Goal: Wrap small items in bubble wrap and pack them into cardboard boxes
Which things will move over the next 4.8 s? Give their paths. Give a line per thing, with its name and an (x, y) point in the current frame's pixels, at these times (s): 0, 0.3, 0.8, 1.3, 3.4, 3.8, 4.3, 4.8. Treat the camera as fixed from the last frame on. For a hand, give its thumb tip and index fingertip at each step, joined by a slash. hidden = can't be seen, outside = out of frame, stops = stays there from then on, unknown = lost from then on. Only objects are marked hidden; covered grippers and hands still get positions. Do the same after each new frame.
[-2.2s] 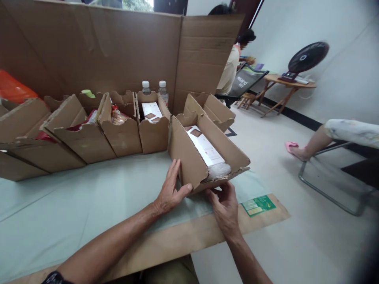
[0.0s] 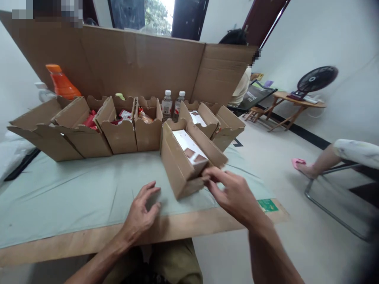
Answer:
cardboard box with white carton: (189, 158) (210, 193) (157, 150) (160, 146) (147, 147) stops
bubble wrap strip: hidden hidden hidden outside (97, 190) (118, 188) (110, 205) (104, 214)
left hand: (157, 201)/(161, 188) (165, 197)/(159, 169) (135, 170)/(129, 155) (122, 173)/(110, 157) (107, 191)/(112, 188) (86, 193)/(81, 179) (73, 170)/(77, 169) (57, 232)/(68, 211)
right hand: (209, 177)/(201, 176) (261, 241)/(278, 208) (177, 169)/(180, 156) (172, 170)/(175, 165) (167, 199)/(168, 183) (139, 196)/(142, 179) (128, 227)/(130, 230) (140, 252)/(120, 242)

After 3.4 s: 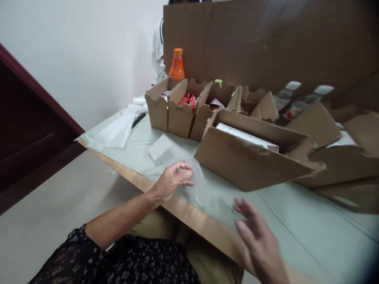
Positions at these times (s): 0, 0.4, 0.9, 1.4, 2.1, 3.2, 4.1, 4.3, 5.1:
bubble wrap strip: (178, 166) (186, 172) (178, 182) (171, 186) (173, 175) (174, 180) (177, 185) (183, 189) (205, 230)
left hand: (190, 172)/(190, 171) (164, 162)/(164, 150) (163, 141)/(164, 141) (146, 178)/(156, 169) (160, 191)/(158, 172) (158, 201)/(163, 195) (163, 189)/(164, 178) (160, 200)/(160, 184) (198, 238)/(207, 222)
right hand: (240, 218)/(243, 201) (204, 192)/(212, 178) (194, 214)/(193, 217) (191, 241)/(180, 218) (182, 212)/(182, 198) (175, 203)/(169, 197) (179, 205)/(175, 195) (186, 202)/(183, 193) (213, 235)/(212, 226)

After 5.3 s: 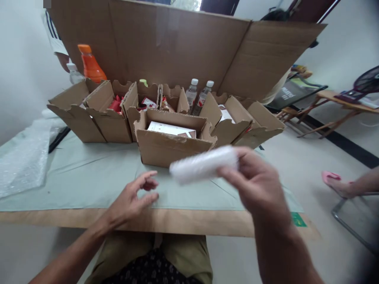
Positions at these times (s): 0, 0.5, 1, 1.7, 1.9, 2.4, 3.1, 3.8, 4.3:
cardboard box with white carton: (173, 140) (173, 140) (173, 140) (173, 140) (174, 142) (157, 159) (208, 169) (218, 154) (213, 145)
bubble wrap strip: (204, 165) (207, 127) (198, 133) (197, 142) (197, 146) (196, 155) (196, 155) (196, 155) hidden
left hand: (156, 193)/(157, 175) (151, 174)/(155, 171) (151, 174)/(156, 172) (143, 161)/(138, 148) (153, 155)/(145, 138) (139, 188)/(128, 167) (174, 174)/(169, 154) (197, 186)/(192, 158) (192, 183)/(189, 157)
right hand: (211, 165)/(211, 157) (216, 122)/(217, 117) (198, 131)/(199, 131) (221, 152)/(221, 146) (196, 160)/(199, 152) (197, 187)/(200, 174) (229, 203)/(238, 183) (223, 183)/(222, 173) (210, 178)/(214, 176)

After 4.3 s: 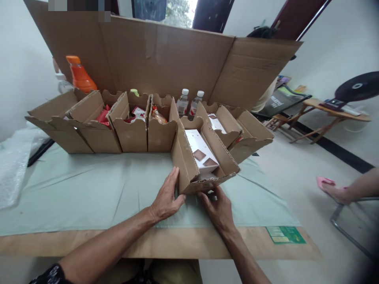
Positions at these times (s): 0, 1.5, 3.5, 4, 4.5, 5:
cardboard box with white carton: (201, 156) (190, 115) stops
cardboard box with cracker packet: (162, 123) (163, 123) hidden (188, 151) stops
bubble wrap strip: (13, 174) (13, 174) (13, 174) outside (120, 198) (174, 215)
left hand: (182, 196)/(179, 168) (171, 181)/(175, 174) (144, 183)/(143, 165) outside/(3, 192) (131, 202)/(134, 194) (144, 193)/(145, 178)
right hand: (200, 191)/(205, 188) (164, 131)/(163, 120) unknown

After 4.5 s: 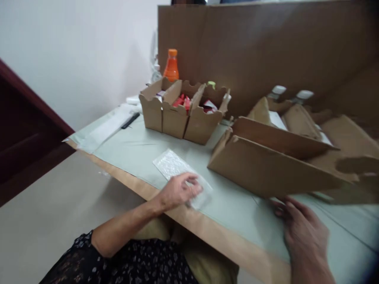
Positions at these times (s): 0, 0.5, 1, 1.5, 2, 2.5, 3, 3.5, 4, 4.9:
cardboard box with cracker packet: (278, 162) (278, 162) (266, 163) (276, 164) (272, 161) stops
bubble wrap strip: (181, 177) (222, 219) (222, 227) (222, 227) (222, 227) (215, 222) (192, 201) (192, 188) stops
left hand: (196, 185)/(196, 180) (204, 183)/(206, 170) (219, 173)/(217, 163) (215, 180)/(211, 174) (209, 174)/(210, 167) (201, 183)/(200, 183) (192, 185)/(200, 178) (182, 200)/(189, 188) (179, 204)/(187, 195) (183, 199)/(188, 192)

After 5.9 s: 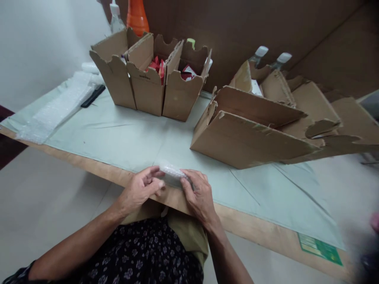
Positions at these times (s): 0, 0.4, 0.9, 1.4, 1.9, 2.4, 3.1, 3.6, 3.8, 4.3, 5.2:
cardboard box with cracker packet: (250, 130) (250, 130) (246, 130) (245, 137) (249, 138) (247, 137) (255, 154) (226, 137) (221, 138) (229, 133) (224, 123)
bubble wrap strip: (172, 172) (176, 187) (308, 144) (217, 119) (223, 115) stops
left hand: (164, 179)/(163, 173) (176, 186)/(171, 185) (205, 147)/(199, 122) (200, 157)/(201, 133) (199, 156)/(202, 134) (214, 145)/(206, 119) (206, 164)/(202, 137) (189, 134)/(183, 111) (186, 143)/(177, 122) (201, 168)/(204, 138) (192, 151)/(195, 134)
right hand: (182, 177)/(176, 172) (185, 194)/(185, 176) (319, 153)/(312, 147) (226, 117)/(227, 120) (242, 114)/(227, 106) (274, 161)/(276, 154) (264, 184)/(270, 176) (231, 186)/(245, 170) (243, 172)/(254, 158) (235, 167)/(239, 162) (221, 154)/(222, 158)

